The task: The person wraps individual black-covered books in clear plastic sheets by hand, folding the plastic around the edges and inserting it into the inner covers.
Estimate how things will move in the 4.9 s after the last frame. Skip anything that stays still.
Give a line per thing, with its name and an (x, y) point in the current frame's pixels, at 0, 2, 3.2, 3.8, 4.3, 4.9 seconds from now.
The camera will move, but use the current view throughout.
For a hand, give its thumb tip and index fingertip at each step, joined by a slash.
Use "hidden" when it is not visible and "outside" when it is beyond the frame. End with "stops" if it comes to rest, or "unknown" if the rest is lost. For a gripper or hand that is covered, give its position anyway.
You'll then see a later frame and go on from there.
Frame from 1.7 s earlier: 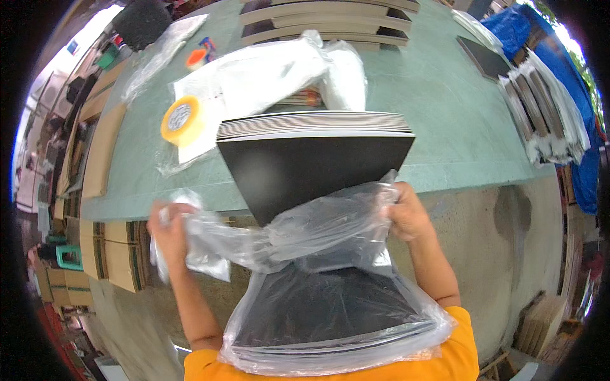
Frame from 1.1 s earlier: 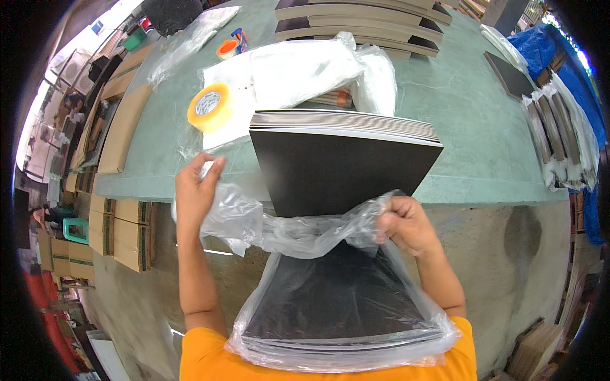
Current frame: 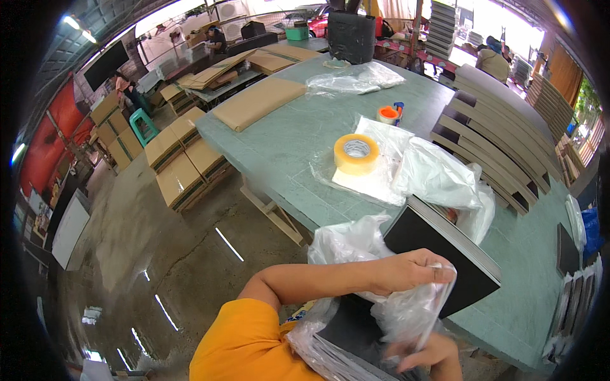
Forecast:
bunch of clear plastic bags: (348, 243) (302, 275) (365, 310) (392, 303) (359, 266) (378, 254)
black and white cover board: (434, 252) (370, 342) (379, 356) stops
clear plastic sleeve: (415, 310) (371, 343) (379, 359) stops
clear plastic sleeve: hidden hidden hidden hidden (428, 302) (443, 298)
left hand: (451, 276)/(445, 293) (337, 291)/(337, 290) (396, 314)/(395, 308) (395, 282)/(392, 275) (406, 296)/(403, 288) (421, 301)/(416, 299)
right hand: (419, 352)/(410, 342) (400, 342)/(402, 341) (422, 307)/(422, 302) (426, 321)/(428, 314) (452, 309)/(443, 313) (426, 304)/(431, 287)

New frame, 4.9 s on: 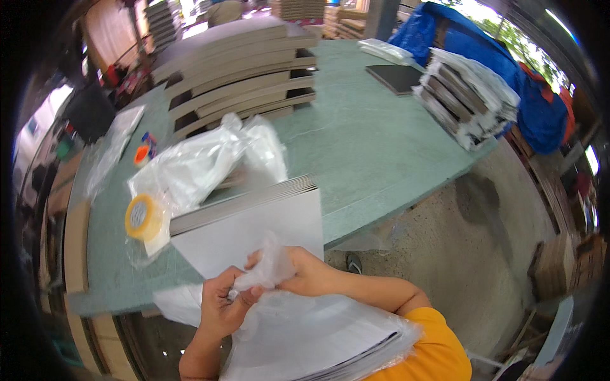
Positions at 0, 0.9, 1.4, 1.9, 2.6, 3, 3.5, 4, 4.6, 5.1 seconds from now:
bunch of clear plastic bags: (183, 303) (202, 314) (182, 312) (214, 321) (212, 321) (252, 265) (253, 282) (250, 275) (237, 300) (191, 306)
black and white cover board: (257, 233) (257, 233) (256, 260) (309, 306) (313, 327) (272, 341) stops
clear plastic sleeve: (267, 271) (270, 297) (227, 256) (307, 309) (312, 328) (273, 344) stops
clear plastic sleeve: hidden hidden hidden hidden hidden hidden hidden hidden (273, 260) (239, 261)
left hand: (258, 289)/(258, 288) (238, 332)/(230, 327) (175, 271)/(176, 242) (244, 313)/(245, 313) (274, 311)/(271, 309) (247, 277)/(227, 219) (241, 275)/(222, 242) (283, 276)/(278, 254) (216, 278)/(213, 269) (152, 258)/(148, 258)
right hand: (268, 283)/(259, 265) (320, 278)/(318, 269) (350, 221)/(323, 198) (334, 277)/(332, 275) (309, 300)/(307, 293) (267, 279)/(253, 244) (295, 280)/(291, 269) (284, 257)/(284, 259) (292, 262)/(288, 263) (310, 254)/(313, 262)

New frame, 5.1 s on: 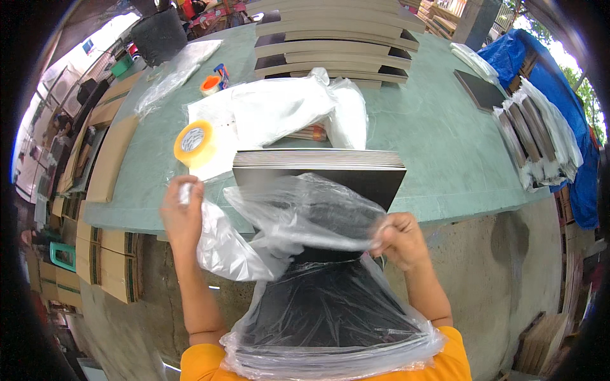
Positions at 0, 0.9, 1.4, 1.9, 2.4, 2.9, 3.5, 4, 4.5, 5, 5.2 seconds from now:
bunch of clear plastic bags: (227, 248) (276, 293) (261, 260) (225, 254) (211, 260) (248, 310) (233, 267) (297, 258) (318, 258) (296, 244) (263, 253)
black and white cover board: (319, 195) (319, 195) (319, 195) (319, 195) (298, 246) (341, 266) (336, 314) stops
clear plastic sleeve: (305, 214) (348, 279) (369, 258) (280, 216) (297, 233) (341, 267) (336, 317) (325, 320) stops
clear plastic sleeve: hidden hidden hidden hidden hidden hidden hidden hidden hidden (376, 235) (344, 240)
left hand: (202, 184)/(196, 184) (293, 271)/(311, 279) (305, 323)/(315, 312) (209, 196)/(201, 181) (226, 229)/(233, 204) (270, 267)/(271, 263) (310, 271)/(306, 267) (293, 228)/(299, 193) (324, 251)/(322, 201) (252, 229)/(254, 211) (235, 231)/(237, 210)
right hand: (381, 229)/(378, 238) (393, 302)/(373, 309) (396, 228)/(391, 215) (379, 228)/(371, 210) (430, 231)/(425, 211) (369, 264)/(371, 258) (346, 279)/(346, 271) (343, 272)/(336, 256) (351, 261)/(340, 251) (403, 203)/(395, 212) (375, 232)/(370, 234)

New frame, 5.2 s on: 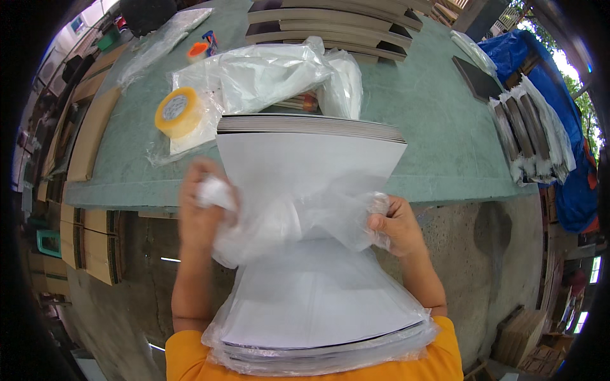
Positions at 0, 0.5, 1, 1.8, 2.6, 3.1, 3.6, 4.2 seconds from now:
bunch of clear plastic bags: (250, 229) (234, 236) (212, 229) (227, 222) (200, 201) (172, 212) (188, 240) (205, 251)
black and white cover board: (310, 171) (310, 171) (310, 171) (310, 171) (310, 171) (297, 197) (291, 214) (315, 275)
clear plastic sleeve: (338, 217) (331, 231) (308, 193) (355, 273) (335, 227) (293, 187) (287, 196) (315, 278)
left hand: (219, 203)/(222, 180) (231, 184)/(224, 180) (225, 172)/(212, 167) (292, 252)/(288, 247) (264, 277)/(258, 264) (198, 181)/(216, 149) (207, 205)/(217, 189) (245, 243)/(241, 238)
right hand: (371, 211)/(364, 212) (395, 211)/(385, 219) (398, 208)/(392, 215) (387, 279)/(372, 284) (400, 209)/(395, 188) (415, 198)/(402, 171) (425, 176)/(420, 159) (355, 232)/(357, 231)

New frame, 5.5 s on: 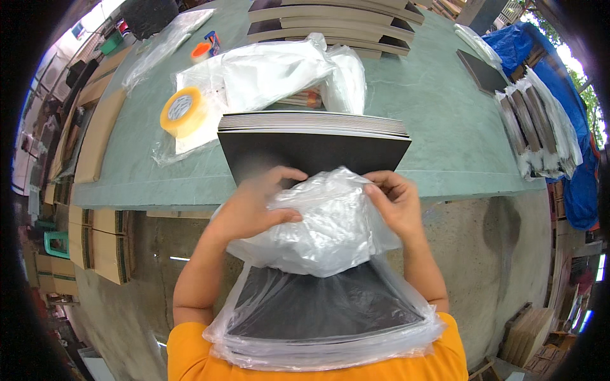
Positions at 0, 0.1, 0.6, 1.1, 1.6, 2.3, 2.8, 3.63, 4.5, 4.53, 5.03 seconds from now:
bunch of clear plastic bags: (319, 227) (315, 227) (295, 234) (251, 216) (224, 220) (231, 225) (208, 182) (214, 232) (200, 225) (203, 229) (209, 238)
black and white cover board: (315, 155) (315, 155) (315, 155) (315, 155) (315, 155) (315, 155) (315, 155) (315, 155) (321, 216) (321, 212) (313, 283)
clear plastic sleeve: hidden hidden hidden (373, 205) (333, 223) (292, 181) (335, 221) (292, 188) (329, 217) (329, 212) (311, 285)
left hand: (296, 217)/(299, 181) (291, 216)/(295, 181) (353, 227)/(348, 179) (177, 194)/(179, 189) (312, 215)/(303, 219) (212, 149)/(202, 145) (309, 218)/(324, 212) (209, 183)/(203, 173) (257, 241)/(260, 230) (258, 240)/(260, 229) (280, 292)/(291, 289)
right hand: (362, 200)/(362, 184) (365, 201)/(362, 198) (353, 201)/(351, 205) (441, 192)/(431, 188) (377, 200)/(363, 211) (363, 219)/(366, 227) (333, 253)/(334, 245) (413, 178)/(412, 158) (362, 232)/(362, 232) (361, 235)/(361, 234) (378, 282)/(360, 288)

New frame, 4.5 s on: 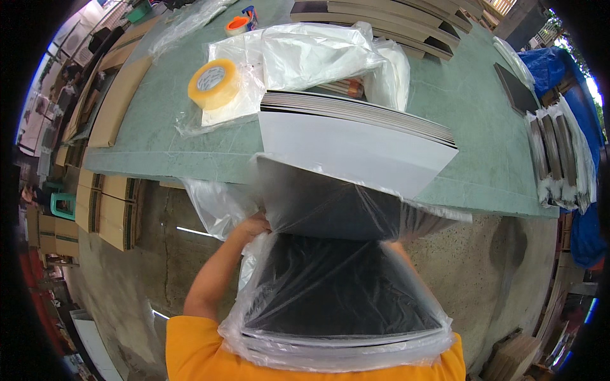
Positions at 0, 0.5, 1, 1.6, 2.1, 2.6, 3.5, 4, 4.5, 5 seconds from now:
bunch of clear plastic bags: (219, 208) (232, 221) (321, 215) (338, 236) (340, 232) (248, 193) (257, 202) (264, 191) (227, 189) (199, 169)
black and white cover board: (343, 205) (337, 279) (346, 296) stops
black and white cover board: (351, 152) (351, 152) (351, 152) (351, 152) (351, 152) (351, 152) (351, 152) (351, 152) (351, 152) (349, 175)
clear plastic sleeve: (353, 207) (336, 282) (346, 299) stops
clear plastic sleeve: hidden hidden hidden hidden hidden (343, 216) (398, 236) (376, 260) (338, 230) (351, 168)
left hand: (276, 225)/(278, 214) (302, 286)/(313, 283) (343, 155)/(343, 171) (362, 200)/(371, 205) (365, 232)/(371, 198) (235, 169)/(236, 153) (376, 253)/(368, 239) (326, 255)/(330, 248) (275, 242)/(277, 232) (237, 159)/(270, 108)
right hand: (379, 233)/(379, 233) (401, 286)/(382, 290) (351, 222)/(344, 210) (400, 210)/(366, 220) (378, 210)/(376, 212) (405, 215)/(401, 221) (422, 228)/(426, 209) (365, 315)/(333, 306) (408, 246)/(408, 238) (462, 195)/(459, 151)

